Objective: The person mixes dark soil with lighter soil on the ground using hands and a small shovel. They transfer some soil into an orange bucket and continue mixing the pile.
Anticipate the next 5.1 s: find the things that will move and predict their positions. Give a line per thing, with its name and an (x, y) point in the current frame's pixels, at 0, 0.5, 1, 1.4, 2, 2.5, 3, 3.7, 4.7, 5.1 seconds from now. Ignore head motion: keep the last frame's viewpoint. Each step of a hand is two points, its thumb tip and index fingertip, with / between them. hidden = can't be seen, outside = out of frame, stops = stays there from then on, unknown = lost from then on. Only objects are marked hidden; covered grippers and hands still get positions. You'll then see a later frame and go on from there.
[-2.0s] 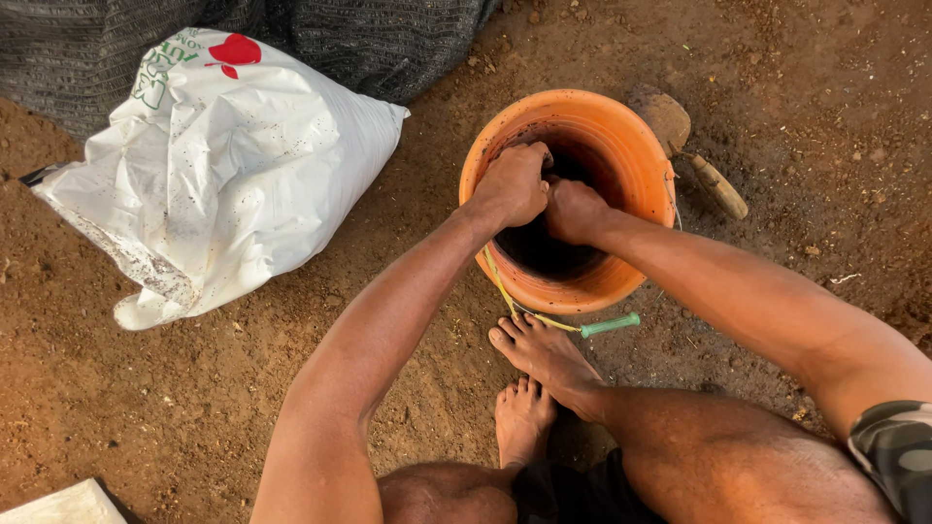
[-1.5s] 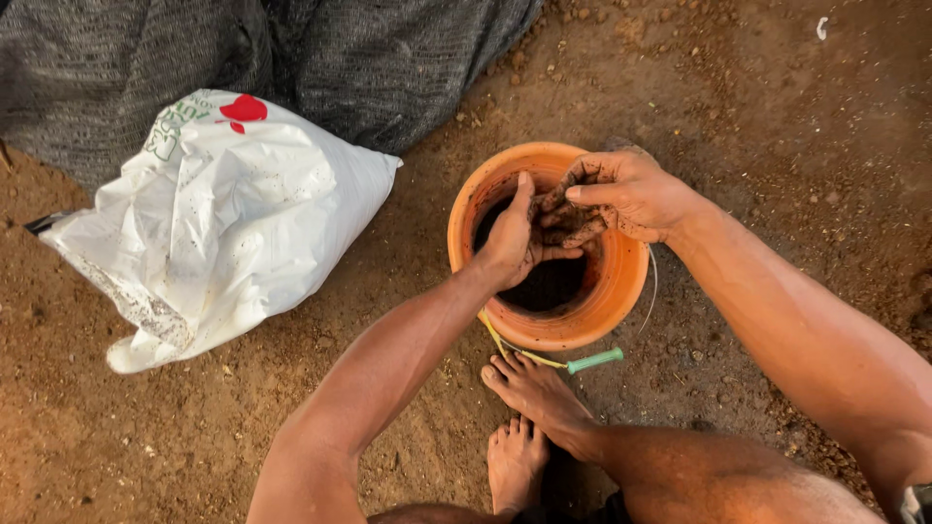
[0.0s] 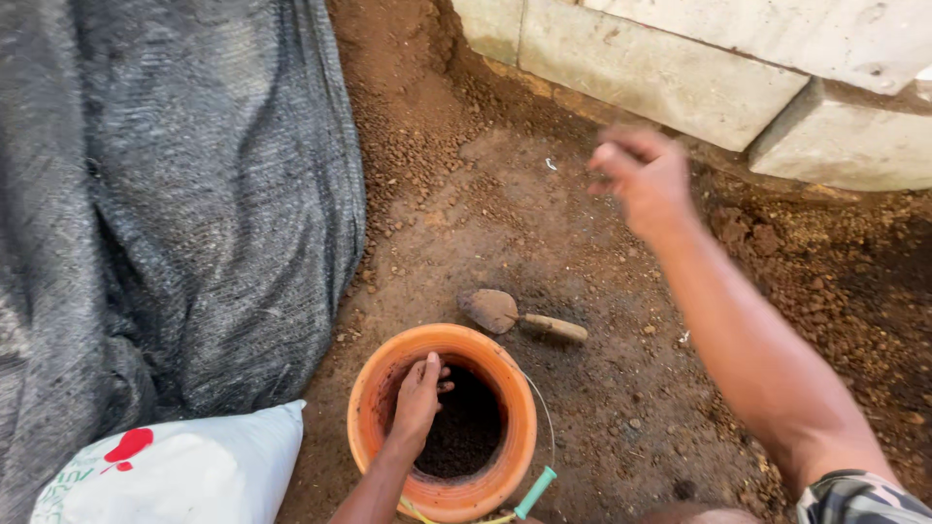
orange plastic bucket: (443, 422) (465, 313) (449, 342) (484, 329) outside outside outside outside stops
wooden-handled trowel: (517, 316) (510, 255) (534, 276) (655, 283) outside outside outside outside outside hidden
left hand: (431, 355)/(445, 362) (453, 292)/(449, 273) (412, 301)/(406, 296) (438, 305)/(431, 304) (746, 452)/(750, 450) outside outside outside outside outside/(887, 507)
right hand: (603, 154)/(605, 142) (555, 276)/(556, 251) (571, 307)/(572, 300) (667, 352)/(674, 349) outside outside outside outside outside outside

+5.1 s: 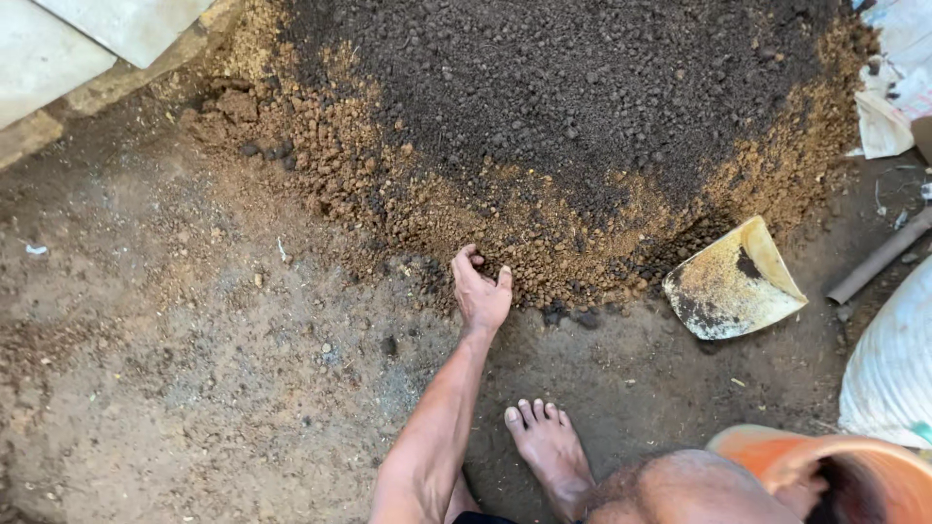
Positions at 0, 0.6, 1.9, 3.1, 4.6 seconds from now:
left hand: (504, 271)/(472, 248) (495, 281)/(460, 255) (457, 263)/(420, 250) (414, 236)/(422, 250) (443, 174)/(442, 126)
right hand: (810, 429)/(809, 426) (827, 420)/(829, 412) (483, 107)/(483, 96) (538, 251)/(541, 257) (531, 268)/(510, 246)

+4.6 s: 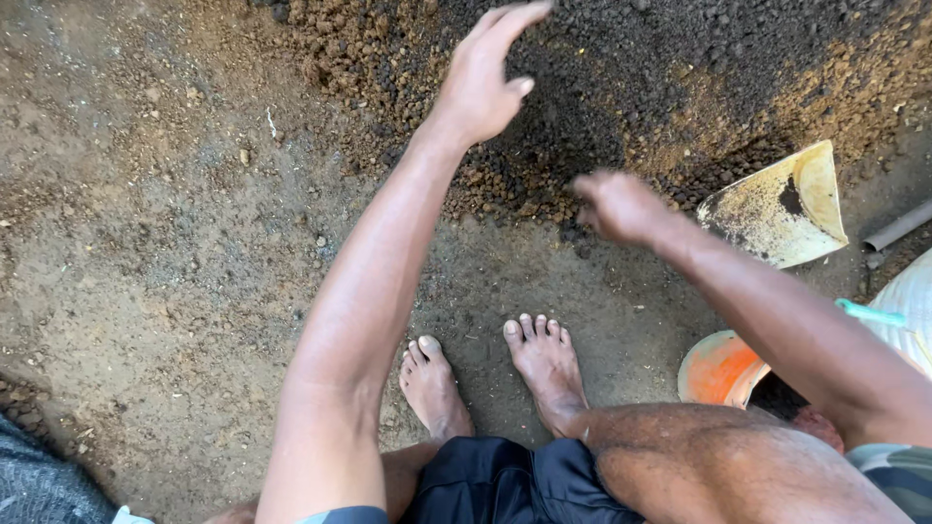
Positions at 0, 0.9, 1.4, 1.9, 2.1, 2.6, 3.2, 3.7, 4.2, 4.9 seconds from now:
yellow plastic scoop: (778, 208) (778, 208) (776, 269) (721, 245) (722, 165) (907, 273) (923, 264) stops
left hand: (521, 84)/(538, 16) (451, 168)/(437, 162) (426, 180)/(419, 176) (491, 218)/(449, 189) (549, 240)/(492, 190) (565, 249)/(534, 193) (565, 231)/(561, 216) (526, 185)/(521, 200) (493, 194)/(494, 186) (468, 168)/(490, 181)
right hand: (587, 217)/(568, 186) (637, 200)/(618, 169) (799, 257)/(862, 248) (749, 241)/(783, 191) (747, 177)/(791, 73) (913, 286)/outside outside (548, 377)/(549, 358) (538, 399)/(531, 371) (578, 84)/(560, 73)

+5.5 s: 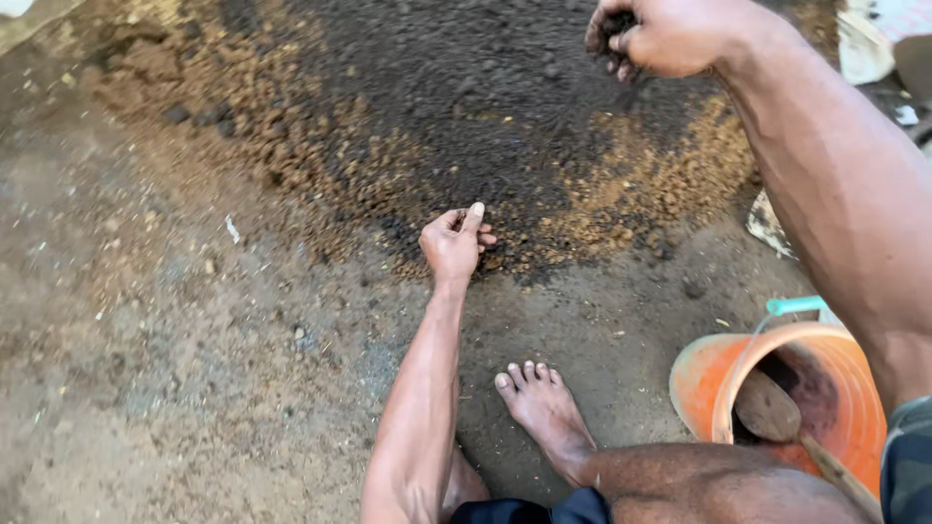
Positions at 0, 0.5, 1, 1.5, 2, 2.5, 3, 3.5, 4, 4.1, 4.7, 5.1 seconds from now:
wooden-handled trowel: (797, 434) (797, 434) (797, 434) (740, 453) (838, 206) (542, 100) (462, 235) (463, 194) (479, 104) (463, 180) (409, 132) (423, 172)
left hand: (478, 205)/(481, 216) (524, 205)/(522, 219) (518, 201)/(519, 217) (526, 207)/(522, 194) (503, 235)/(468, 207) (456, 243)/(394, 229) (462, 235)/(382, 232) (423, 240)/(363, 243) (419, 245)/(356, 255) (420, 246)/(357, 254) (389, 265)/(352, 265) (411, 274)/(382, 265)
right hand: (607, 45)/(588, 48) (689, 95)/(674, 85) (525, 397)/(523, 376) (517, 427)/(509, 401) (697, 339)/(704, 326) (547, 172)/(563, 159) (491, 269)/(495, 253) (504, 228)/(503, 210) (512, 165)/(511, 151) (511, 213)/(510, 197) (461, 160)/(454, 147) (496, 214)/(482, 208)

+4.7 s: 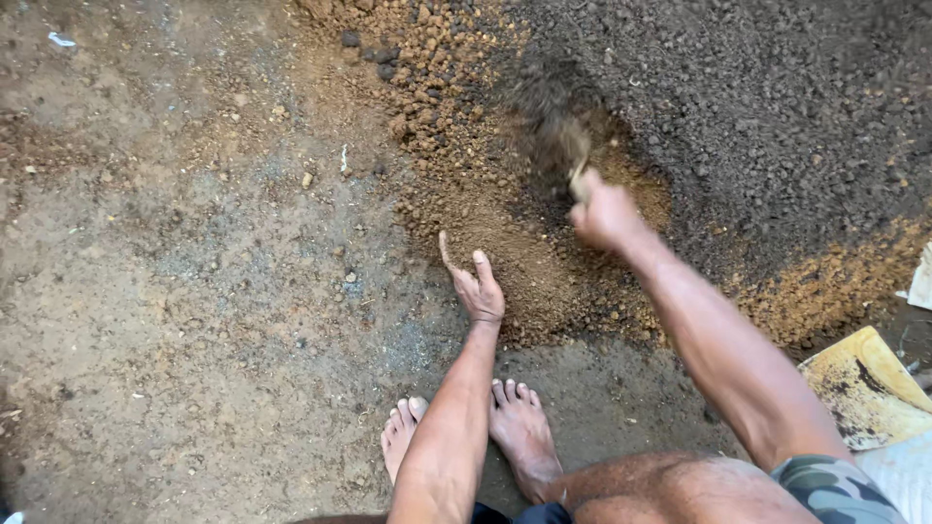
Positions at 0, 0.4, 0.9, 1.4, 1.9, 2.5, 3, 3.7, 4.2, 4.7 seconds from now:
wooden-handled trowel: (568, 148) (562, 187) (597, 250) (616, 131) (613, 86) (609, 147) (580, 261) (686, 285) (734, 161) (719, 127)
left hand: (475, 250)/(439, 234) (472, 271)/(449, 250) (473, 284)/(453, 263) (474, 281)/(452, 264) (475, 277)/(450, 265) (469, 269)/(442, 266) (504, 274)/(467, 275) (628, 346)/(620, 345) (616, 301)/(613, 296) (637, 359)/(626, 353)
right hand: (589, 195)/(587, 181) (598, 254)/(588, 244) (615, 293)/(616, 279) (635, 189)/(632, 175) (629, 164)/(629, 155) (642, 219)/(635, 209) (611, 301)/(605, 288) (688, 321)/(693, 311) (716, 229)/(722, 214) (707, 203)/(715, 190)

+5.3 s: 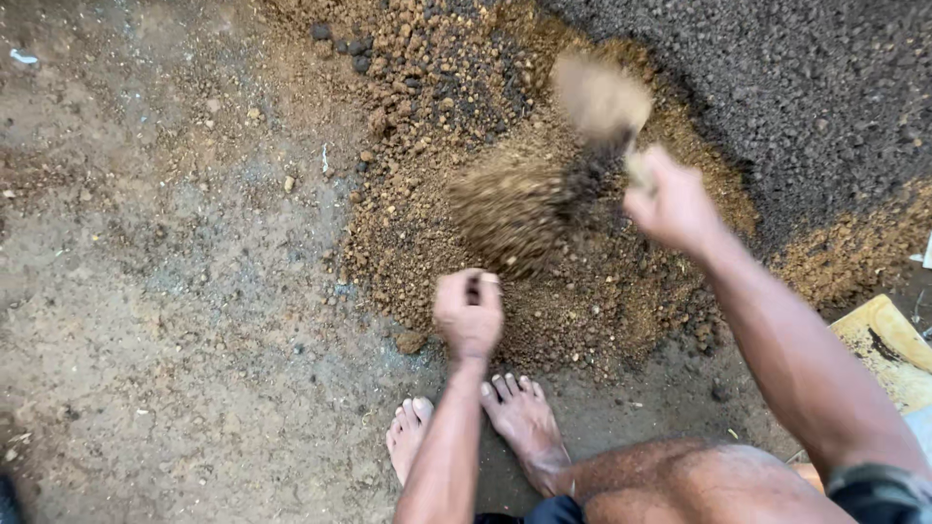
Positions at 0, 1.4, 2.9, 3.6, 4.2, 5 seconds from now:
wooden-handled trowel: (615, 116) (498, 61) (626, 126) (679, 351) stops
left hand: (487, 283)/(480, 280) (385, 216)/(337, 208) (483, 180)/(510, 153) (568, 253)/(584, 240) (464, 157)/(466, 143) (405, 284)/(362, 292)
right hand: (643, 190)/(642, 181) (553, 116)/(548, 114) (651, 201)/(661, 196) (658, 252)/(679, 250) (545, 90)/(551, 92) (494, 164)/(477, 160)

